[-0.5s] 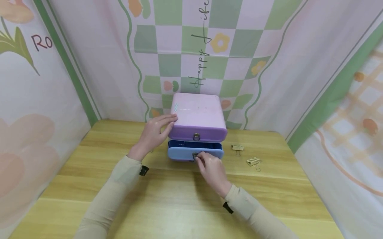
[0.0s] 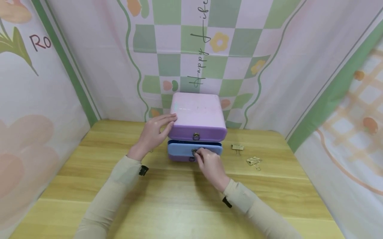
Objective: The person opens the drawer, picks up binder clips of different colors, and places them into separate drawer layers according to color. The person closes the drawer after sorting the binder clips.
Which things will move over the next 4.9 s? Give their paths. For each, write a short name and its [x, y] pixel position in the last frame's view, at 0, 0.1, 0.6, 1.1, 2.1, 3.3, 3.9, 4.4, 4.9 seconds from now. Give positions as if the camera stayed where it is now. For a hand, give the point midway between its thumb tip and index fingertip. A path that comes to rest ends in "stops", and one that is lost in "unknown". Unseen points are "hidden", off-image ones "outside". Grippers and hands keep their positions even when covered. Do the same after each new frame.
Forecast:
right hand: [204, 154] [203, 154] [203, 151] [204, 150] [203, 151] [208, 152] [205, 158] [204, 161] [202, 162]

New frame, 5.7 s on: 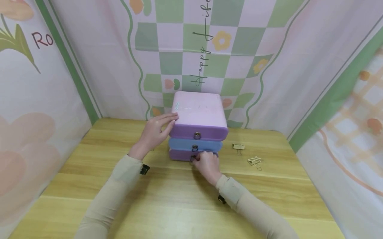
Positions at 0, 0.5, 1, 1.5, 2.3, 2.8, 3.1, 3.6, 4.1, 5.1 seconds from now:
purple drawer: [193, 155] [193, 155] [193, 155] [193, 156] [193, 159] [193, 163] [193, 165] stops
right hand: [204, 162] [202, 161] [199, 160] [199, 160] [198, 166] [199, 171] [199, 175] [200, 176] [199, 178] [205, 184]

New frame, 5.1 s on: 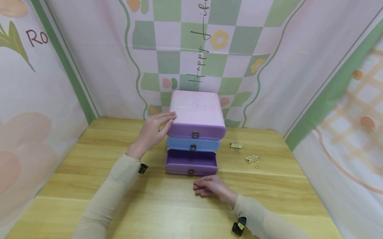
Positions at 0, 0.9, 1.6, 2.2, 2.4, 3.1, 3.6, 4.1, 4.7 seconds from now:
right hand: [203, 182] [227, 174] [240, 151] [244, 142] [245, 143] [245, 142] [245, 141] stops

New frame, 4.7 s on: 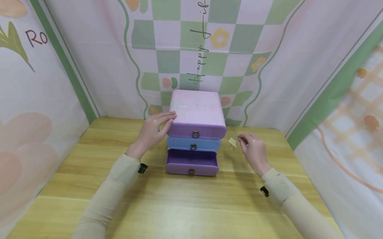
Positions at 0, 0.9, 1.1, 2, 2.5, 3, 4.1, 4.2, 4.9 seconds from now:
gold binder clip: [233, 143] [227, 151] [225, 153] [210, 157] [204, 157] [197, 157] [182, 160] [180, 160] [178, 160]
right hand: [247, 138] [241, 145] [238, 146] [219, 150] [212, 151] [206, 151] [192, 156] [190, 156] [189, 155]

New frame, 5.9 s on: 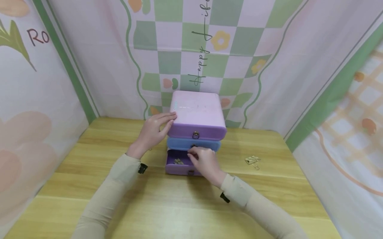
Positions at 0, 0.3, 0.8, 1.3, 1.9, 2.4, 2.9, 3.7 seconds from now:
right hand: [196, 154] [205, 152] [224, 147] [239, 148] [253, 150] [260, 154] [261, 158] [259, 156]

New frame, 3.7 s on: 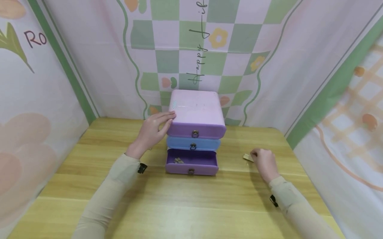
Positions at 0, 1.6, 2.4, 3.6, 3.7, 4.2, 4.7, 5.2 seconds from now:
gold binder clip: [248, 157] [233, 151] [222, 154] [204, 156] [203, 156] [197, 157] [192, 159] [189, 160]
right hand: [259, 154] [246, 147] [235, 148] [215, 150] [213, 150] [207, 151] [203, 153] [199, 154]

